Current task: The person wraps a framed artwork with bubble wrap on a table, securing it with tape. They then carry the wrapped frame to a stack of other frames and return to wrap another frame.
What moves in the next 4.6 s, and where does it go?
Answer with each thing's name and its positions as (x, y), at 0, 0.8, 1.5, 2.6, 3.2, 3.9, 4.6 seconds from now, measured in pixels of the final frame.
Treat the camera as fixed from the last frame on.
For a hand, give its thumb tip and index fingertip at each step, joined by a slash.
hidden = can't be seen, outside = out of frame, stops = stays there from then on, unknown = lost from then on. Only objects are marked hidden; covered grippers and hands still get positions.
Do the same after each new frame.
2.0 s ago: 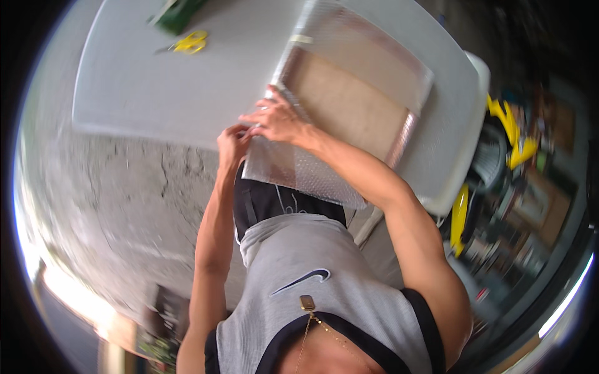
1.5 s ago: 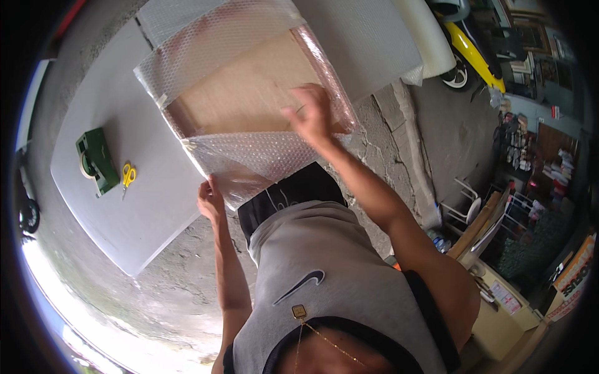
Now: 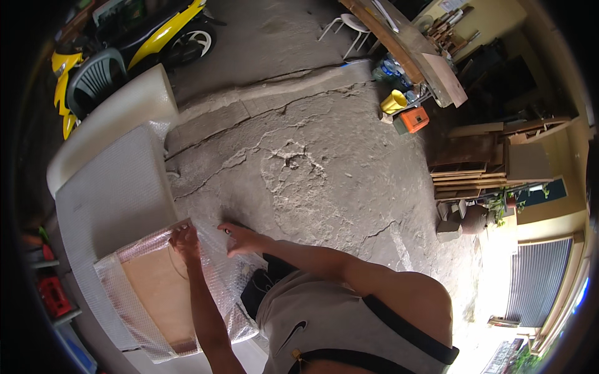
bubble wrap sheet: (187, 290) (187, 284) (185, 287) (166, 292) (171, 295) (174, 293) (184, 290)
left hand: (191, 230)/(188, 228) (184, 218)/(179, 219) (201, 222)/(186, 219) (150, 248)/(147, 246) (151, 246)/(150, 245) (145, 241)/(147, 245) (144, 230)/(142, 234)
right hand: (232, 256)/(223, 231) (253, 267)/(252, 243) (261, 263)/(262, 235) (145, 241)/(143, 241) (142, 241)/(141, 241) (144, 237)/(142, 238) (110, 283)/(109, 282)

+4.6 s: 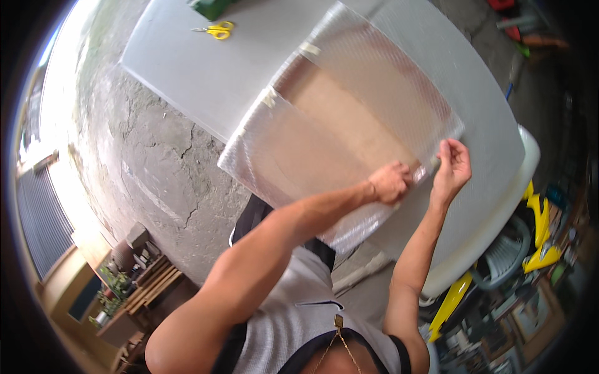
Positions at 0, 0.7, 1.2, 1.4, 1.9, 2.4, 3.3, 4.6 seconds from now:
bubble wrap sheet: (332, 134) (365, 154) (357, 152) (349, 150) (336, 147) (336, 146) (337, 146) (323, 123)
green tape dispenser: (212, 6) outside stops
piece of masking tape: hidden hidden hidden (238, 12) (433, 163) (394, 201) (392, 198) hidden
left hand: (398, 198)/(401, 191) (423, 211)/(434, 200) (421, 217)/(434, 205) (418, 219)/(431, 207) (398, 203)/(403, 196) (394, 194)/(393, 189) (385, 195)/(390, 184) (225, 140)/(218, 137)
right hand: (439, 140)/(440, 139) (214, 15)/(224, 3) (242, 2)/(240, 6) (247, 17)/(249, 18) (423, 166)/(421, 165) (387, 200)/(390, 200) (397, 189)/(399, 188) outside/(248, 3)

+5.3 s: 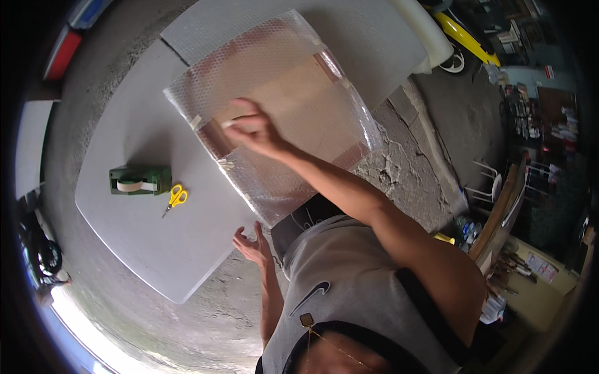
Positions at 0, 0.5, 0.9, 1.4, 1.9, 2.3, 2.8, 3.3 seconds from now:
wooden picture frame: (273, 114) (273, 114) (273, 114) (273, 114) (270, 119) (272, 117) (282, 96) (268, 146)
bubble wrap sheet: (275, 120) (275, 120) (274, 121) (272, 119) (268, 129) (273, 124) (287, 99) (268, 148)
piece of masking tape: (345, 84) (345, 84) (345, 84) (345, 84) (345, 84) (351, 88) (334, 12) (193, 127)
piece of masking tape: (227, 123) (362, 120) (350, 142) hidden hidden hidden hidden hidden
left hand: (256, 222)/(245, 228) (338, 118)/(334, 104) (354, 134)/(355, 124) (357, 133)/(356, 118) (332, 103)/(321, 76) (215, 55)/(199, 60) (172, 79)/(170, 95) (299, 216)/(299, 209)
right hand: (234, 136)/(236, 130) (357, 119)/(360, 121) (352, 134)/(351, 136) (346, 137)/(344, 137) (357, 147)/(354, 144) (325, 193)/(320, 189) (381, 108)/(375, 101) (247, 49)/(254, 39)

